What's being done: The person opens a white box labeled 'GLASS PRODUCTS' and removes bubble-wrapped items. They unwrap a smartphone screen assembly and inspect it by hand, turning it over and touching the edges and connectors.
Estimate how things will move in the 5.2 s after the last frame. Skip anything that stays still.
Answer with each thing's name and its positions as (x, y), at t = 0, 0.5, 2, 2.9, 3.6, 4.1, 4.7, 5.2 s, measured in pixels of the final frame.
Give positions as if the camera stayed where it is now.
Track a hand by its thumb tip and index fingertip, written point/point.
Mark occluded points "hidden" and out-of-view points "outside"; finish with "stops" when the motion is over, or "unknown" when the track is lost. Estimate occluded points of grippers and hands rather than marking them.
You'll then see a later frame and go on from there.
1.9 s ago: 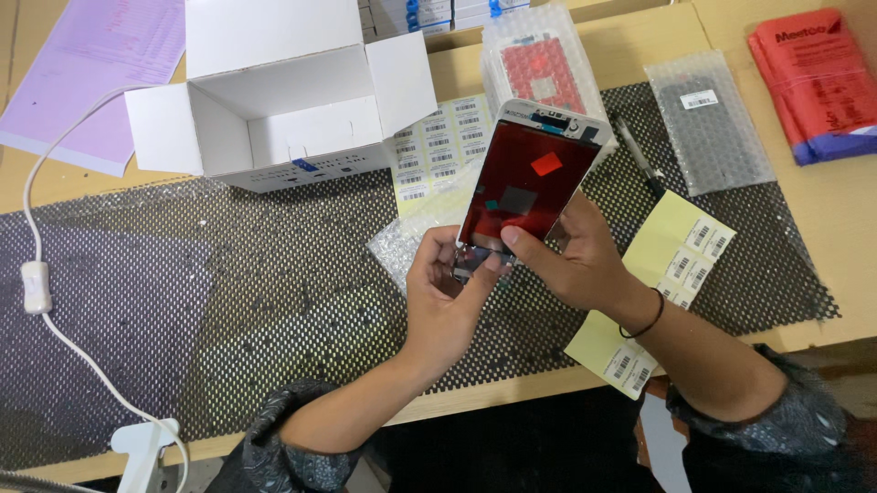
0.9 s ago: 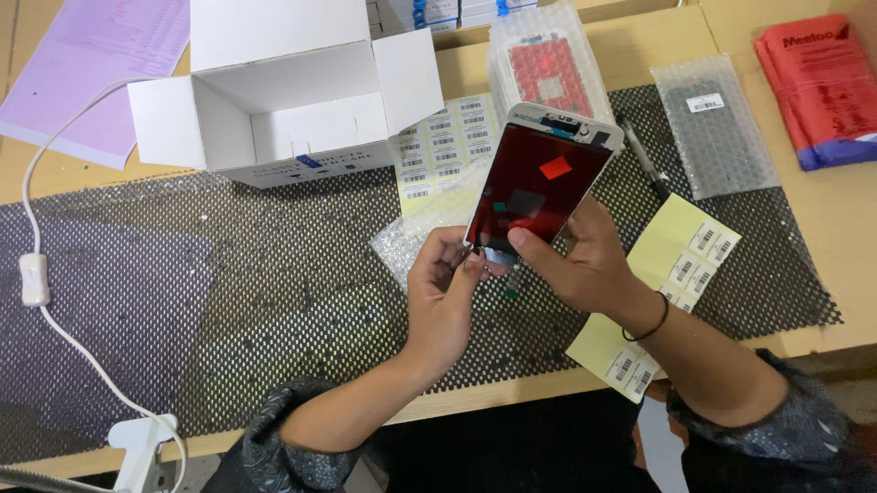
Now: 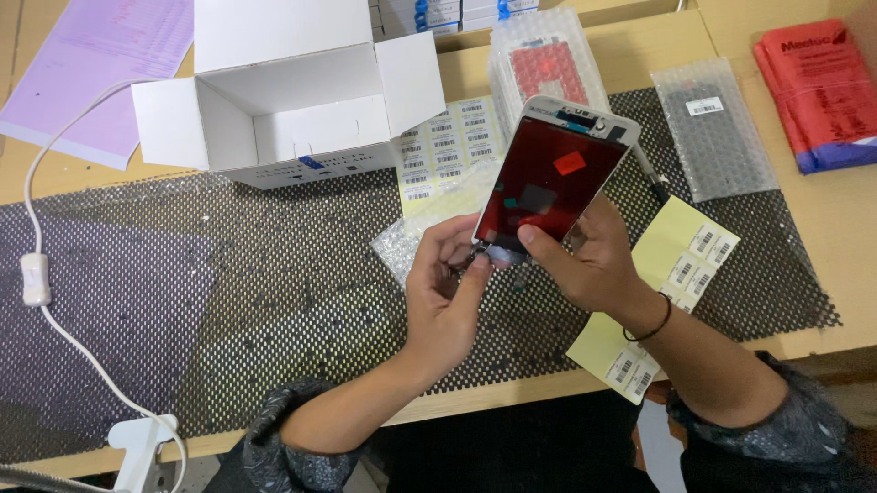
smartphone screen assembly with red backing: (552, 182) (566, 165) (596, 149) (603, 159) (603, 153) (601, 153) (603, 157) (608, 158)
left hand: (490, 255)/(481, 217) (489, 261)/(483, 215) (485, 255)/(475, 245) (497, 251)/(495, 263) (503, 253)/(486, 252) (485, 248)/(473, 242) (497, 260)/(482, 240) (495, 263)/(485, 259)
right hand: (536, 230)/(536, 183) (522, 226)/(543, 162) (514, 233)/(586, 141) (512, 238)/(584, 151) (511, 231)/(592, 149) (513, 231)/(594, 149) (505, 237)/(588, 153) (516, 242)/(597, 157)

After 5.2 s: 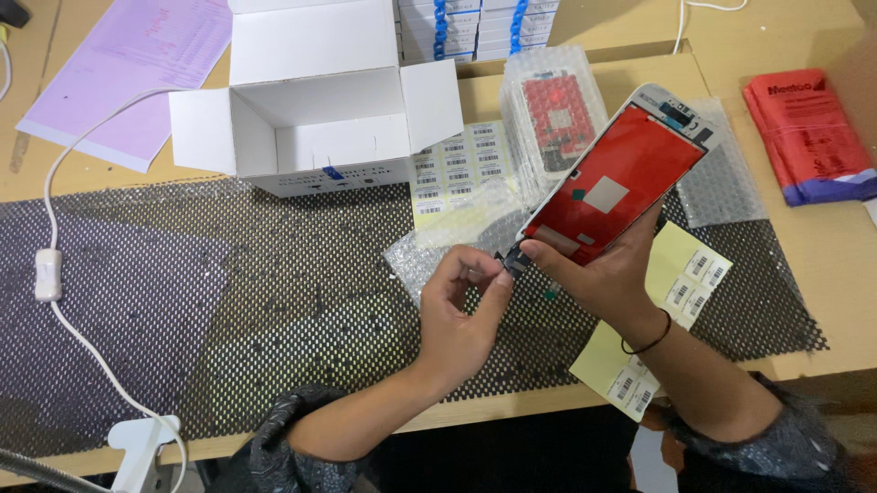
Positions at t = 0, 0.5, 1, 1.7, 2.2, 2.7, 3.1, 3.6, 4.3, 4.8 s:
left hand: (507, 273)/(498, 269) (505, 265)/(492, 256) (511, 265)/(507, 255) (504, 266)/(491, 258) (503, 267)/(499, 271) (503, 266)/(484, 255) (494, 265)/(507, 286) (507, 263)/(495, 261) (505, 259)/(496, 249) (505, 261)/(497, 247)

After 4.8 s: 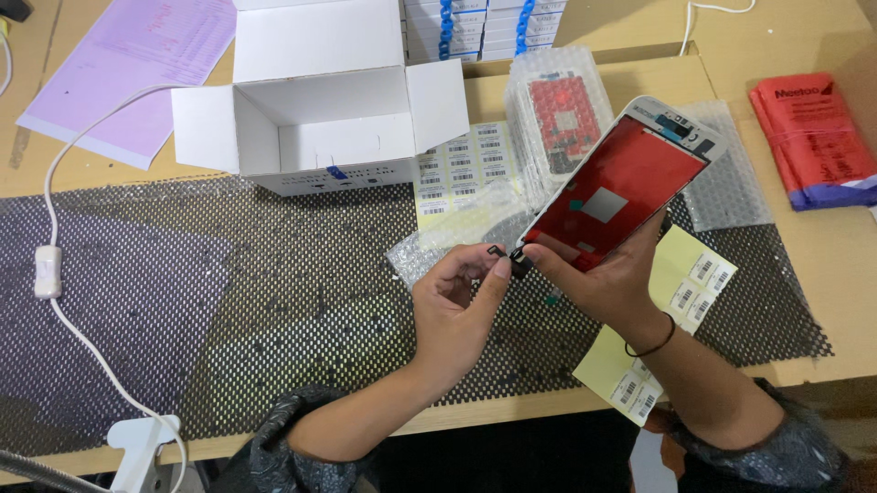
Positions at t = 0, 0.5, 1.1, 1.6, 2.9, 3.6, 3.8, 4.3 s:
smartphone screen assembly with red backing: (617, 189) (615, 190) (609, 194) (602, 193) (601, 184) (600, 180) (591, 180) (560, 199)
left hand: (511, 264)/(503, 250) (519, 270)/(505, 251) (520, 271)/(506, 254) (511, 268)/(501, 255) (517, 278)/(501, 269) (531, 276)/(529, 277) (534, 277)/(520, 273) (532, 275)/(496, 241)
right hand: (527, 254)/(605, 184) (526, 255)/(604, 187) (529, 256)/(605, 180) (520, 261)/(594, 182) (531, 255)/(591, 174) (558, 238)/(601, 164) (557, 235)/(599, 158) (558, 243)/(566, 168)

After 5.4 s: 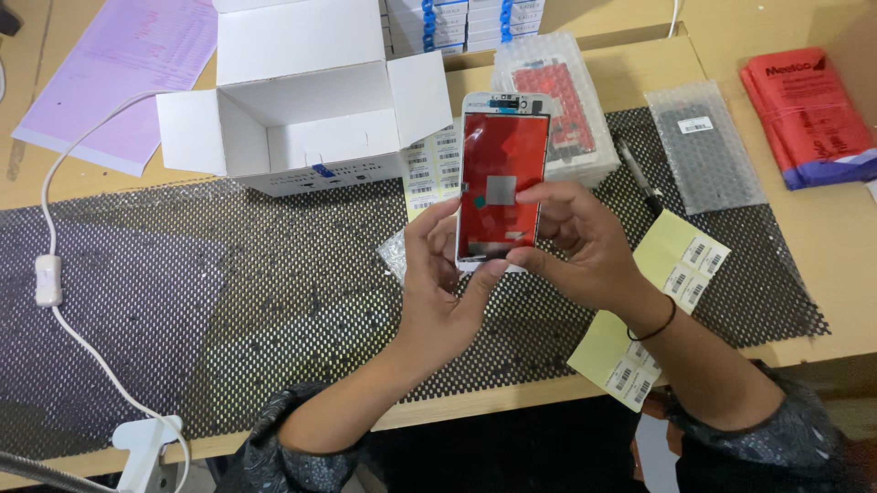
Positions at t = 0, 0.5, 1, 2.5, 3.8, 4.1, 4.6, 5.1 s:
smartphone screen assembly with red backing: (502, 182) (487, 186) (489, 191) (495, 194) (468, 185) stops
left hand: (504, 264)/(454, 201) (476, 247)/(432, 209) (482, 253)/(443, 224) (482, 258)/(447, 229) (464, 259)/(417, 241) stops
right hand: (506, 260)/(513, 186) (494, 281)/(496, 267) (503, 291)/(506, 280) (514, 297)/(516, 288) (494, 304)/(486, 297) stops

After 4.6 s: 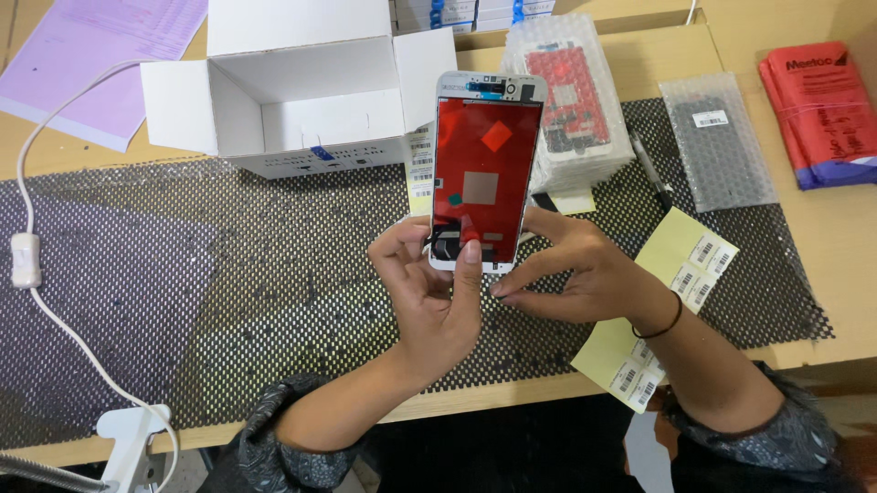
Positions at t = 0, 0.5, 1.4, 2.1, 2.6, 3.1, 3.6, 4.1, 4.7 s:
smartphone screen assembly with red backing: (482, 174) (484, 175) (483, 169) (484, 156) (491, 174) (481, 169) (456, 155) (428, 150) (514, 165)
left hand: (471, 250)/(421, 229) (469, 250)/(423, 231) (468, 241)/(427, 223) (485, 259)/(450, 217) (515, 286)/(490, 288) (509, 268)/(509, 262) (485, 251)/(487, 236) (471, 238)/(459, 221) (529, 280)/(512, 270)
right hand: (500, 300)/(492, 296) (501, 299)/(494, 298) (490, 291)/(488, 285) (519, 287)/(508, 284) (652, 303)/(566, 302) (633, 326)/(549, 300) (523, 295)/(529, 271) (515, 243)/(532, 212) (524, 233)/(515, 225)

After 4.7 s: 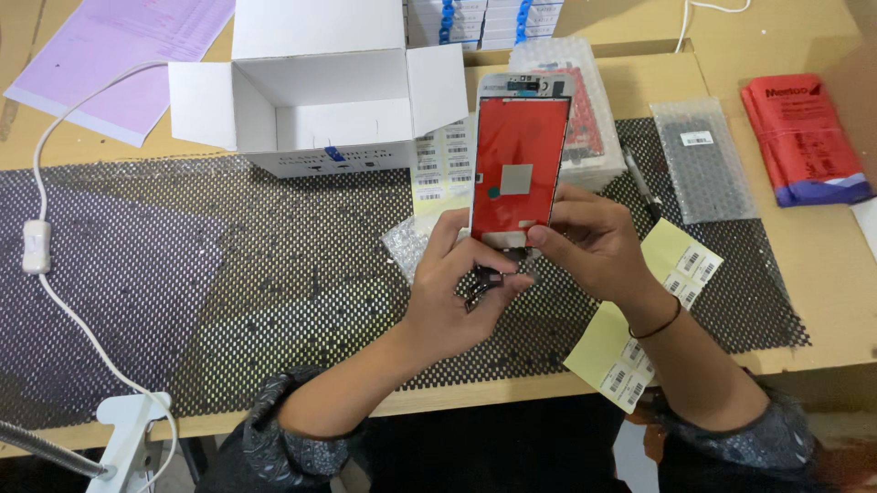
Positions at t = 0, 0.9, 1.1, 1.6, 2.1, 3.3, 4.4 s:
smartphone screen assembly with red backing: (518, 167) (522, 184) (529, 187) (519, 185) (526, 178) (529, 178) (550, 148)
left hand: (529, 272)/(514, 262) (494, 246)/(493, 224) (488, 242)/(498, 225) (491, 246)/(494, 224) (498, 250)/(486, 220) (493, 246)/(481, 216) (501, 257)/(482, 200)
right hand: (525, 231)/(516, 225) (507, 249)/(509, 227) (511, 253)/(512, 227) (517, 250)/(517, 236) (517, 255)/(516, 234) (513, 254)/(520, 248) (553, 217)/(536, 195)

